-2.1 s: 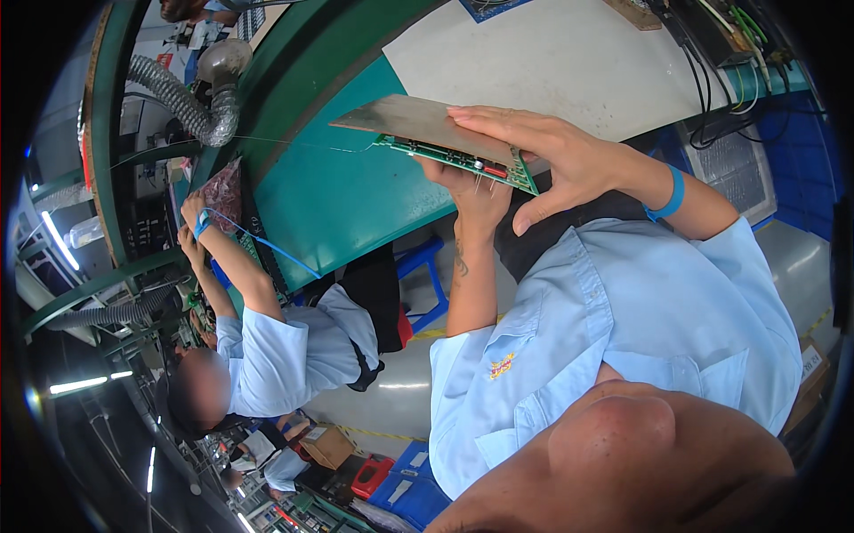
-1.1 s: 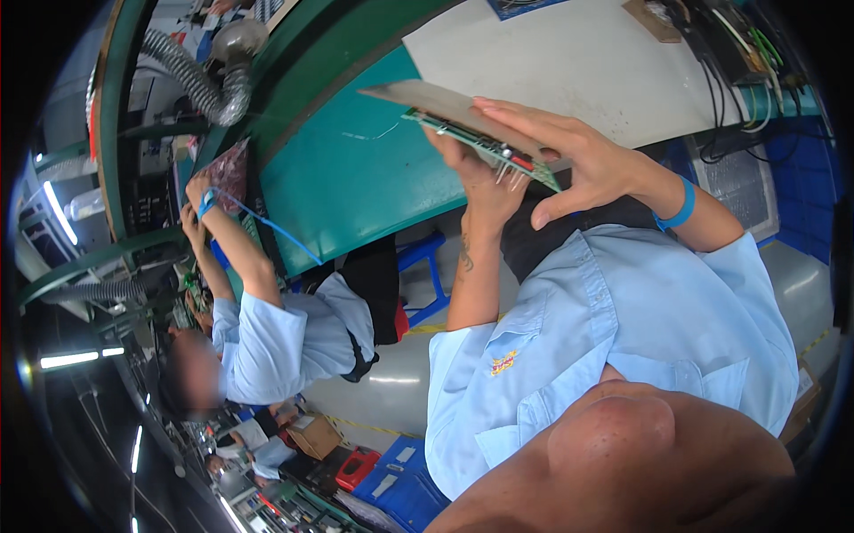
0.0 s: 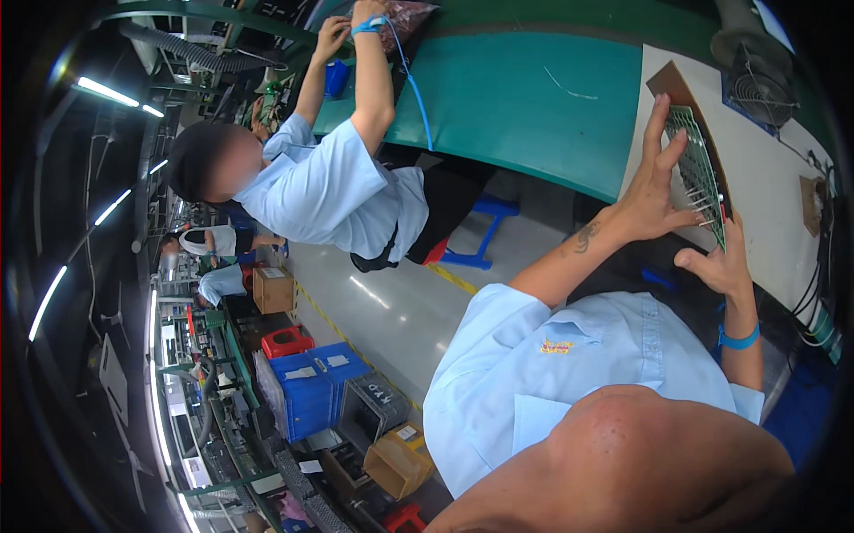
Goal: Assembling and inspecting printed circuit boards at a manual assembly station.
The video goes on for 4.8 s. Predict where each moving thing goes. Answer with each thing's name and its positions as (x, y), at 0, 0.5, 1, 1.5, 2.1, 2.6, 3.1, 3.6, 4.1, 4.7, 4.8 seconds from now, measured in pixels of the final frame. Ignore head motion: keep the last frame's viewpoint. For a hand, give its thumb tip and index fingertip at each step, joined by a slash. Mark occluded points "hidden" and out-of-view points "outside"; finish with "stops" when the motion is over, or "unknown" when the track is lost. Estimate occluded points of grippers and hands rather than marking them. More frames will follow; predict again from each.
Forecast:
green printed circuit board panel: (697, 173) (694, 170) (681, 163) (711, 191) (728, 201) (729, 192) (737, 184) (735, 163) (735, 163) (729, 165) (724, 161)
orange and metal backing plate: (698, 131) (696, 128) (681, 124) (718, 152) (738, 157) (742, 145) (743, 141) (725, 138) (723, 137) (724, 136) (718, 131)
left hand: (697, 215)/(689, 135) (698, 211)/(687, 129) (690, 205)/(669, 127) unknown
right hand: (669, 258)/(690, 179) (670, 253)/(687, 175) (660, 252)/(673, 162) (675, 280)/(711, 180) (688, 286)/(715, 208) (691, 283)/(711, 220) (703, 263)/(717, 212) (713, 232)/(721, 182) (719, 223)/(723, 181) (717, 205)/(712, 185) (714, 205)/(707, 187)

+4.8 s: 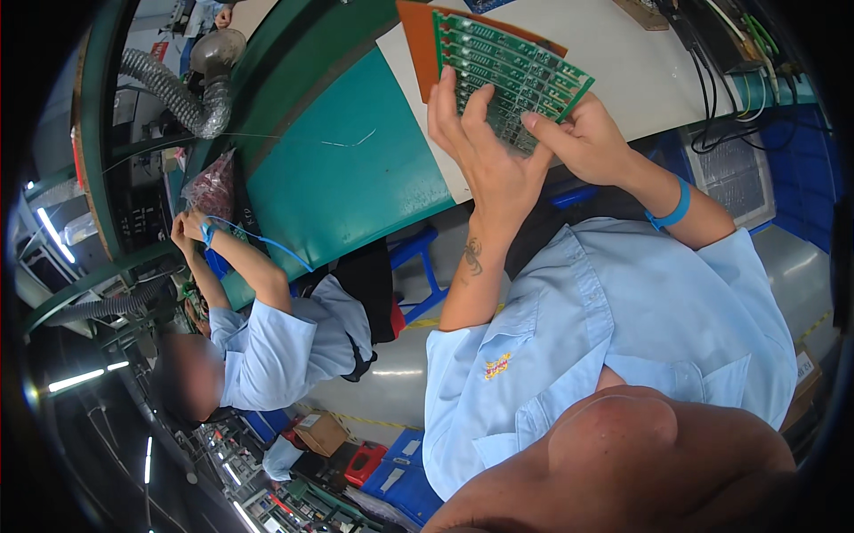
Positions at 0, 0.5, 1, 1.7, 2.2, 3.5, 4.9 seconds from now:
green printed circuit board panel: (507, 80) (501, 74) (514, 61) (499, 95) (479, 152) (488, 105) (485, 169)
orange and metal backing plate: (478, 61) (472, 61) (478, 49) (500, 60) (471, 112) (485, 74) (458, 119)
left hand: (549, 126)/(494, 86) (550, 140)/(492, 84) (562, 139)/(511, 76) (544, 149)/(476, 100) (528, 168)/(433, 138) (510, 175)/(448, 121) (520, 183)/(481, 140)
right hand: (534, 126)/(515, 117) (529, 111)/(507, 97) (539, 105)/(516, 79) (536, 172)/(508, 109) (529, 213)/(493, 137) (533, 165)/(506, 107) (541, 201)/(500, 138)

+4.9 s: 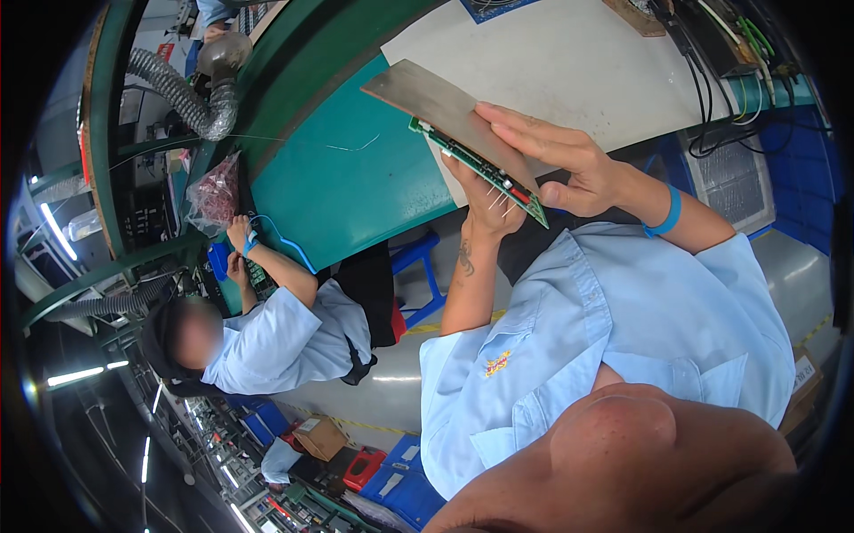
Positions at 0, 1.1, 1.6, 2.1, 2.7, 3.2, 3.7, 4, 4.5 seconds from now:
green printed circuit board panel: (480, 168) (452, 140) (426, 154) (438, 149) (451, 137) (456, 130) (447, 126) stops
orange and metal backing plate: (451, 117) (441, 98) (432, 72) (547, 58) (538, 59) (538, 59) (541, 66) (553, 72) (580, 84)
black foam strip: hidden hidden hidden (554, 18) (555, 31) (555, 31) (555, 29) (552, 30) (563, 42)
left hand: (516, 184)/(477, 141) (467, 164)/(452, 119) (420, 176)/(434, 119) (406, 181)/(418, 127) (405, 176)/(419, 127) (431, 169)/(433, 153) (424, 160)/(425, 156) (424, 153)/(427, 150) (417, 158)/(422, 154)
right hand: (532, 196)/(492, 135) (497, 135)/(479, 115) (494, 78)/(495, 70) (573, 11)/(577, 23) (521, 119)/(512, 110) (522, 110)/(512, 101) (565, 43)/(560, 32) (579, 46)/(575, 37) (605, 48)/(601, 40)

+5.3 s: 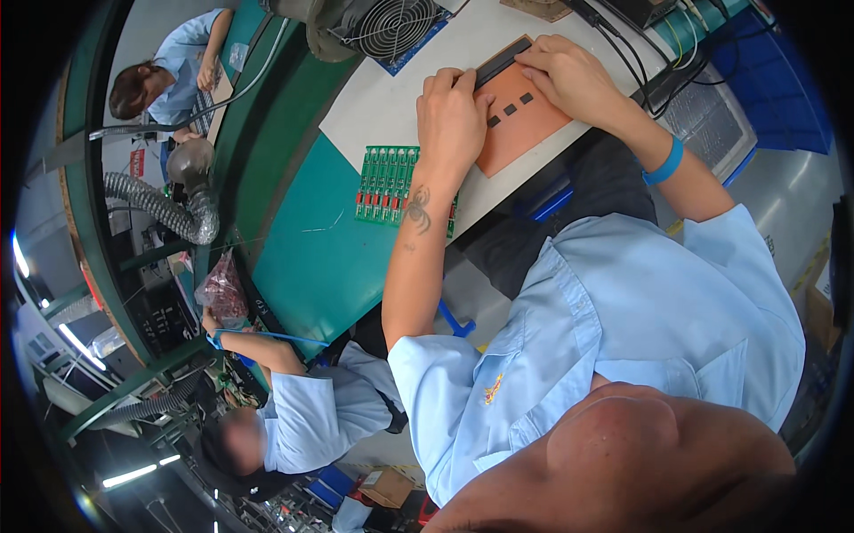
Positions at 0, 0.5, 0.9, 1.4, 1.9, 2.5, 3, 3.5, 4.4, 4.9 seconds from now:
black foam strip: (488, 68) (488, 65) (486, 65) (462, 63) hidden hidden hidden hidden hidden hidden
left hand: (485, 99)/(474, 75) (484, 97)/(475, 77) (484, 97)/(476, 80) (477, 95)/(437, 53) (402, 63)/(329, 41) (399, 51)/(340, 30) (400, 53)/(344, 32) (391, 61)/(328, 36) (550, 218)/(550, 216) (555, 209)/(556, 209)
right hand: (535, 65)/(527, 55) (525, 62)/(527, 56) (521, 61)/(529, 59) (497, 48)/(506, 48) outside outside outside (487, 80)/(487, 66) unknown

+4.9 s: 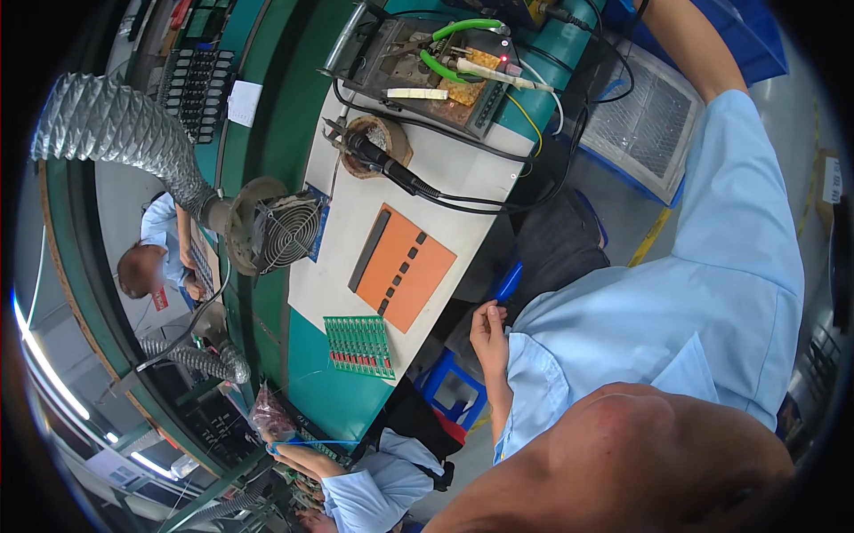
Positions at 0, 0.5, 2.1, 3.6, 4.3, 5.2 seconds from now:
orange and metal backing plate: (403, 268) (403, 268) (403, 268) (403, 268) (412, 244) (414, 239)
left hand: (493, 308)/(497, 303) (498, 302)/(501, 296) (487, 282)/(483, 284) (493, 295)/(493, 292) (371, 375)/(367, 361) (357, 357)/(363, 352)
right hand: outside outside outside (694, 6)/outside (400, 258)/(368, 218) (406, 247)/(367, 205)

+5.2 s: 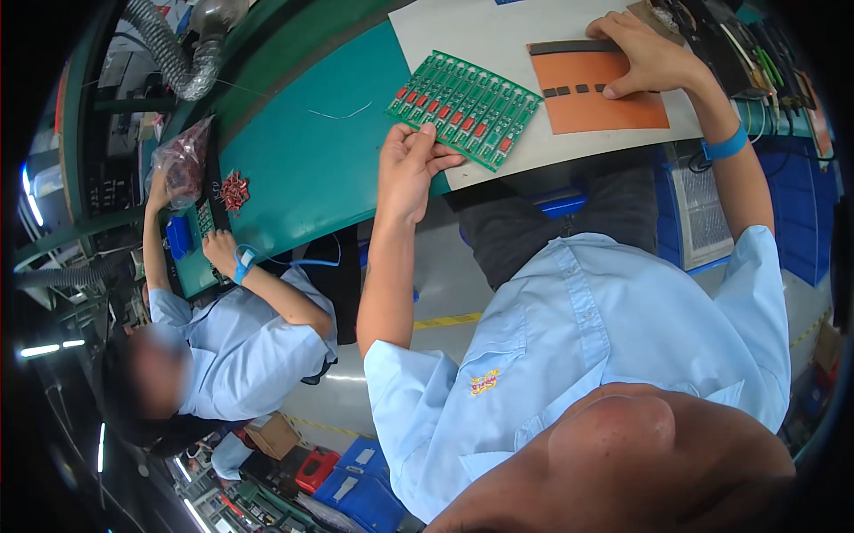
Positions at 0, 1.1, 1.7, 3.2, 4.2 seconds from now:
green printed circuit board panel: (466, 109) (446, 143) (532, 147) (508, 136) (555, 88)
orange and metal backing plate: (598, 87) (607, 83) (624, 100) (536, 97) (564, 87)
left hand: (425, 126)/(429, 130) (416, 176)/(413, 163) (513, 180)/(506, 162) (489, 164)/(491, 145) (577, 157)/(566, 152)
right hand: (603, 82)/(590, 29) (631, 141)/(618, 98) (501, 140)/(485, 41) (580, 151)/(554, 72) (595, 162)/(577, 58)

